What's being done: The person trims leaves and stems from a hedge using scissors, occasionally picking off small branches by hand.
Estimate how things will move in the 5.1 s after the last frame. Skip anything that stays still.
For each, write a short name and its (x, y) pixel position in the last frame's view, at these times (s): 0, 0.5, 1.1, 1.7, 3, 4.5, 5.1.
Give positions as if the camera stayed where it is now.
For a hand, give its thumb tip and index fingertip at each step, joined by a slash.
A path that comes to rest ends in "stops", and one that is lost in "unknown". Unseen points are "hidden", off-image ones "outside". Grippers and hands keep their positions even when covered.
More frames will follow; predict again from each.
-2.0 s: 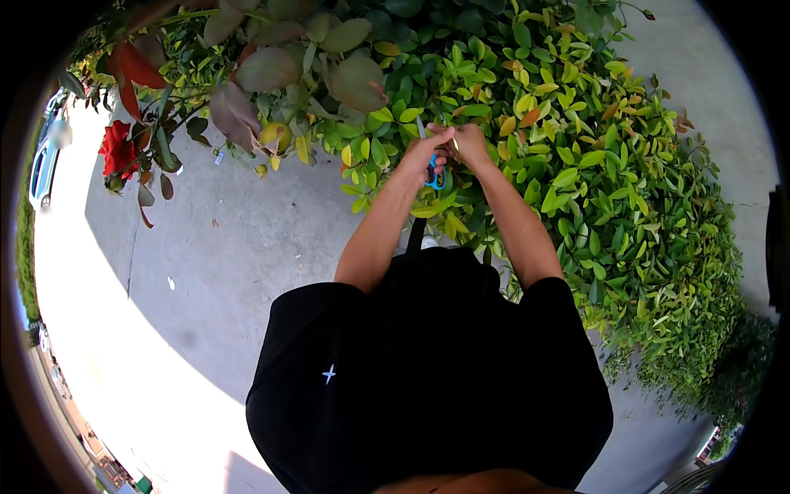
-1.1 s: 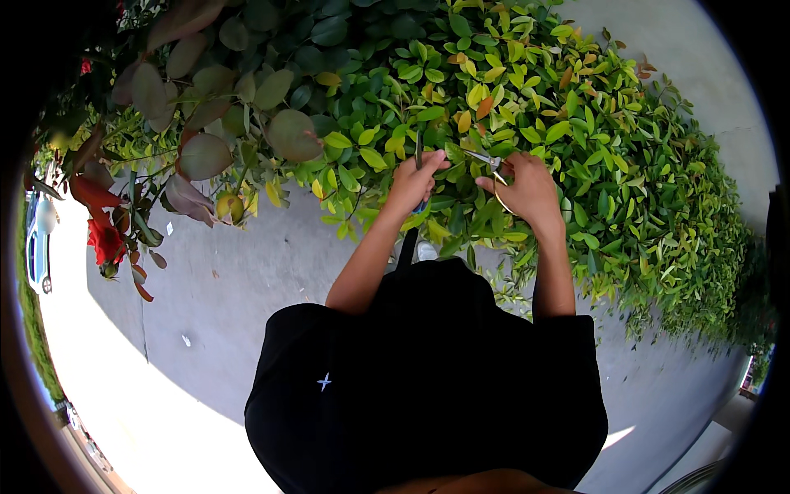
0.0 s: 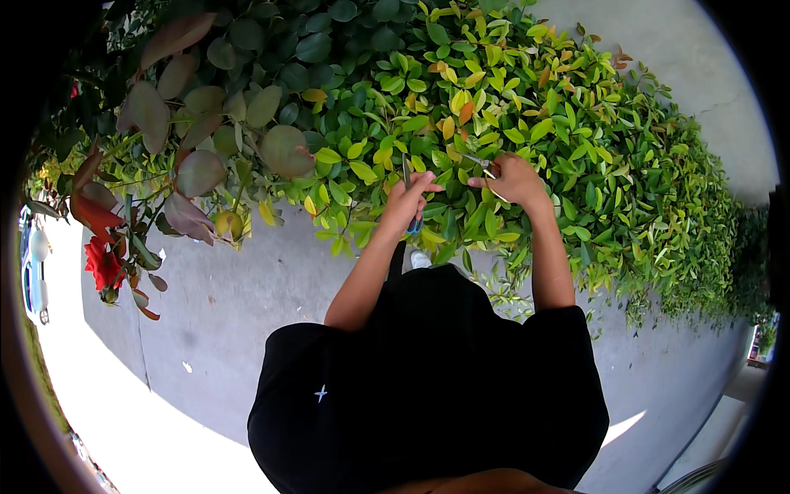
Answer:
blue-handled scissors: (411, 198) (400, 204) (381, 245) (361, 265) (380, 301) (303, 286) (314, 278)
gold-handled metal scissors: (490, 173) (469, 141) (519, 279) (475, 245) (437, 253) (364, 252) (386, 277)
left hand: (428, 175)/(432, 179) (416, 183)/(422, 186) (397, 224)/(396, 233) (370, 242)/(371, 252) (386, 282)/(389, 286) (310, 271)/(313, 273) (323, 263)/(326, 267)
right hand: (470, 185)/(499, 177) (459, 142)/(484, 141) (508, 273)/(506, 280) (449, 240)/(471, 253) (421, 250)/(435, 264) (360, 234)/(358, 255) (387, 260)/(380, 277)

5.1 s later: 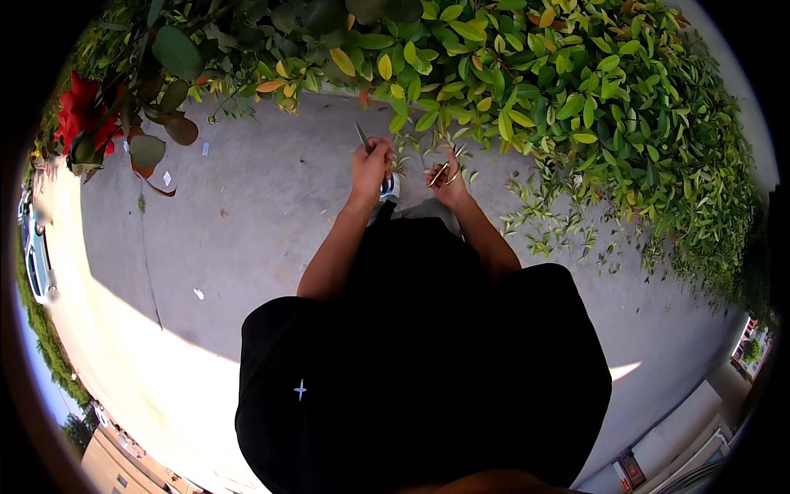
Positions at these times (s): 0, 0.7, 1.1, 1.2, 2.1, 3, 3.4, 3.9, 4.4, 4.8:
blue-handled scissors: (374, 159) (389, 145) (381, 143) (379, 144) (387, 150) (388, 151) (363, 159) (362, 156) (363, 152) (367, 148)
gold-handled metal scissors: (446, 168) (468, 161) (451, 140) (451, 140) (467, 165) (456, 154) (443, 138) (437, 134) (435, 150) (445, 145)
left hand: (387, 141)/(389, 146) (405, 129)/(405, 135) (397, 129)/(398, 133) (394, 129)/(395, 133) (405, 135)/(406, 141) (402, 138)/(404, 142) (375, 143)/(378, 147) (374, 142)/(376, 144) (377, 139)/(379, 141) (381, 135)/(384, 137)
right hand: (448, 149)/(438, 168) (467, 145)/(461, 165) (441, 127)/(446, 148) (436, 123)/(445, 143) (463, 152)/(459, 169) (445, 146)/(456, 163) (428, 132)/(444, 145) (424, 130)/(435, 144) (418, 146)/(436, 158) (431, 141)/(443, 157)

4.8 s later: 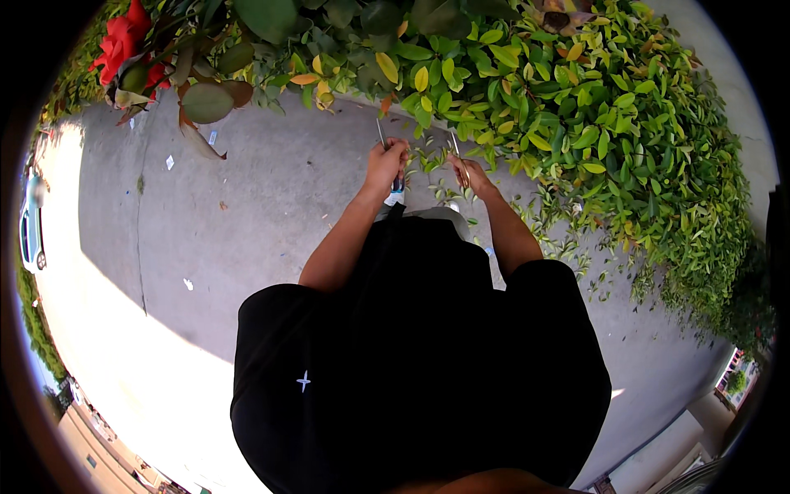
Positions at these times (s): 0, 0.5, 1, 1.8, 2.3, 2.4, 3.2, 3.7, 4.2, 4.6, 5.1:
blue-handled scissors: (389, 156) (387, 154) (389, 153) (386, 157) (372, 166) (366, 169) (388, 175) (372, 188) (388, 177) (401, 204) (390, 195)
gold-handled metal scissors: (460, 162) (449, 150) (468, 149) (481, 158) (491, 134) (489, 131) (492, 151) (493, 131) (453, 193) (459, 187) (434, 170)
left hand: (404, 144)/(406, 146) (403, 142)/(405, 147) (404, 142)/(406, 145) (403, 145)/(404, 149) (385, 151)/(386, 155) (378, 155)/(381, 159) (401, 163)/(402, 167) (381, 172)/(383, 175) (398, 163)/(400, 166) (413, 189)/(413, 193) (403, 181)/(406, 183)
right hand: (448, 157)/(457, 173) (435, 140)/(451, 158) (457, 133)/(459, 154) (477, 140)/(476, 156) (473, 120)/(483, 134) (469, 118)/(480, 132) (484, 136)/(481, 149) (478, 116)/(477, 134) (441, 188)/(449, 201) (449, 179)/(453, 193) (418, 171)/(424, 169)

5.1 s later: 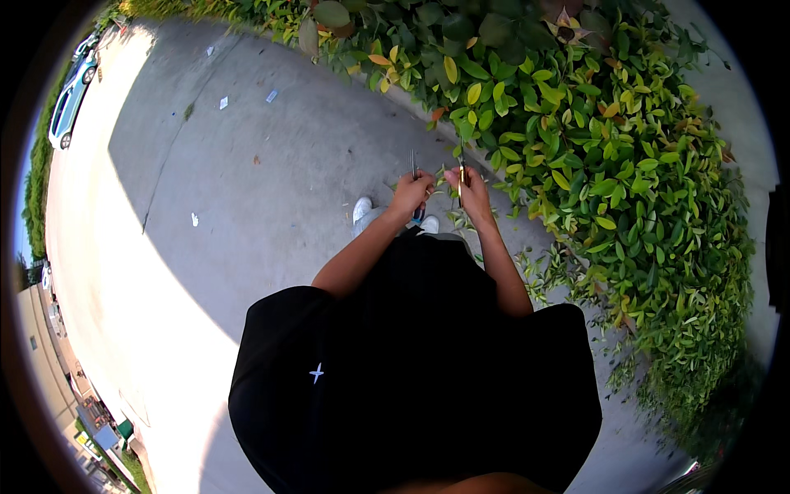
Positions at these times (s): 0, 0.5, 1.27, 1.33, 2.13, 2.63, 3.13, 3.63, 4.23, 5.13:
blue-handled scissors: (416, 186) (376, 157) (331, 159) (331, 155) (317, 153) (325, 138) (316, 91) (314, 103) (283, 103) (273, 95)
gold-handled metal scissors: (462, 177) (446, 88) (394, 154) (392, 151) (435, 87) (394, 124) (402, 107) (339, 139) (298, 44) (299, 104)
left hand: (432, 178)/(433, 181) (391, 147)/(393, 150) (344, 151)/(344, 156) (346, 149)/(346, 153) (331, 145)/(333, 148) (341, 130)/(341, 134) (329, 87)/(329, 91) (327, 98)/(330, 105) (298, 91)/(303, 101) (287, 87)/(291, 97)
right hand: (447, 172)/(453, 174) (438, 77)/(453, 98) (389, 138)/(392, 158) (381, 137)/(387, 155) (435, 83)/(447, 87) (387, 121)/(410, 127) (394, 96)/(406, 98) (344, 131)/(340, 135) (289, 41)/(296, 44) (294, 93)/(297, 99)

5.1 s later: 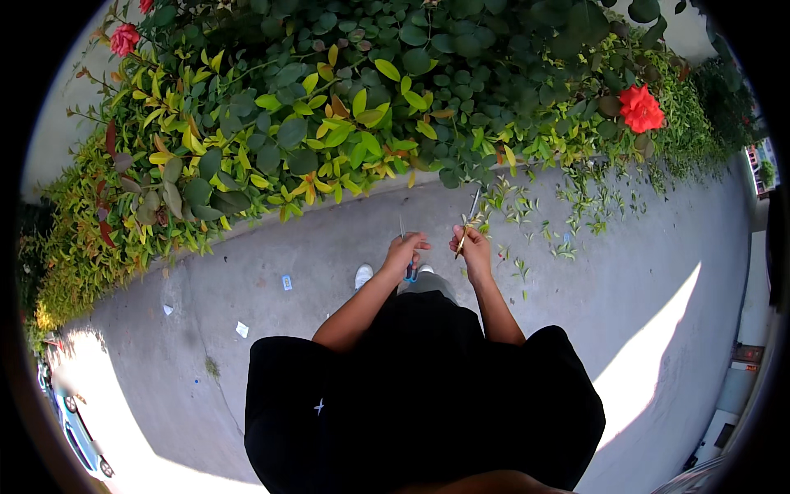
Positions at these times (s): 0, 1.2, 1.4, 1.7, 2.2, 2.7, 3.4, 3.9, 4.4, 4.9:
blue-handled scissors: (406, 252) (374, 199) (376, 191) (379, 225) (373, 198) (325, 178) (332, 210) (341, 220) (366, 220) (382, 216)
gold-handled metal scissors: (467, 230) (374, 158) (371, 157) (383, 201) (391, 158) (373, 160) (388, 169) (393, 180) (399, 181) (386, 177)
left hand: (420, 233)/(425, 238) (351, 160)/(377, 173) (350, 156)/(380, 164) (363, 191)/(384, 201) (374, 171)/(382, 178) (327, 141)/(325, 140) (333, 191)/(337, 200) (341, 198)/(343, 207) (384, 196)/(384, 212) (388, 184)/(382, 193)
right hand: (453, 226)/(450, 231) (365, 165)/(385, 171) (365, 169)/(386, 172) (373, 206)/(392, 204) (384, 165)/(400, 157) (374, 174)/(388, 156) (371, 158)/(384, 175) (373, 171)/(385, 178) (380, 165)/(388, 174) (367, 174)/(378, 183)

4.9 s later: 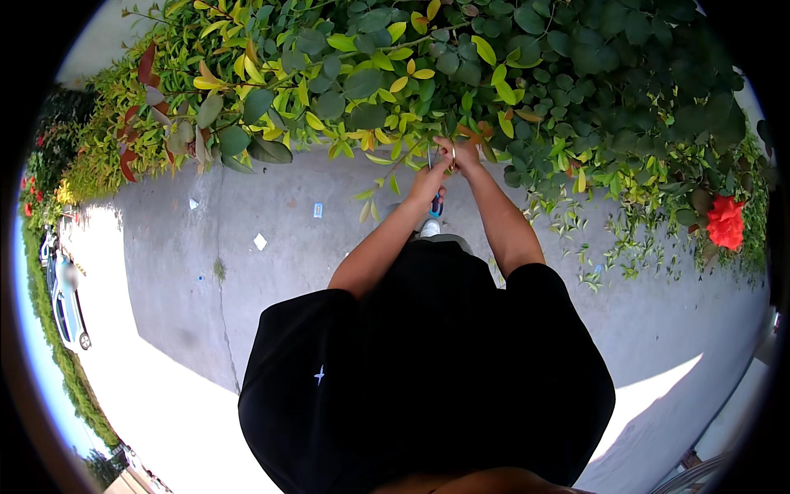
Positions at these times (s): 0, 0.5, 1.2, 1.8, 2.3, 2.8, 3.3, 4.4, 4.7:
blue-handled scissors: (434, 190) (441, 174) (438, 205) (442, 182) (467, 151) (477, 139) (477, 141) (480, 157) (478, 146)
gold-handled metal scissors: (452, 149) (455, 155) (452, 183) (474, 164) (481, 122) (471, 115) (475, 116) (480, 130) (484, 121)
left hand: (452, 162)/(443, 166) (459, 137)/(456, 158) (455, 166)/(454, 189) (455, 152)/(453, 164) (471, 107)/(485, 130) (462, 99)/(483, 118) (466, 101)/(482, 119) (477, 111)/(488, 132) (482, 105)/(488, 127)
right hand: (434, 140)/(442, 153) (442, 142)/(449, 151) (441, 169)/(447, 181) (460, 165)/(463, 175) (475, 115)/(493, 123) (469, 102)/(484, 114) (472, 105)/(486, 119) (476, 113)/(484, 135) (475, 106)/(482, 127)

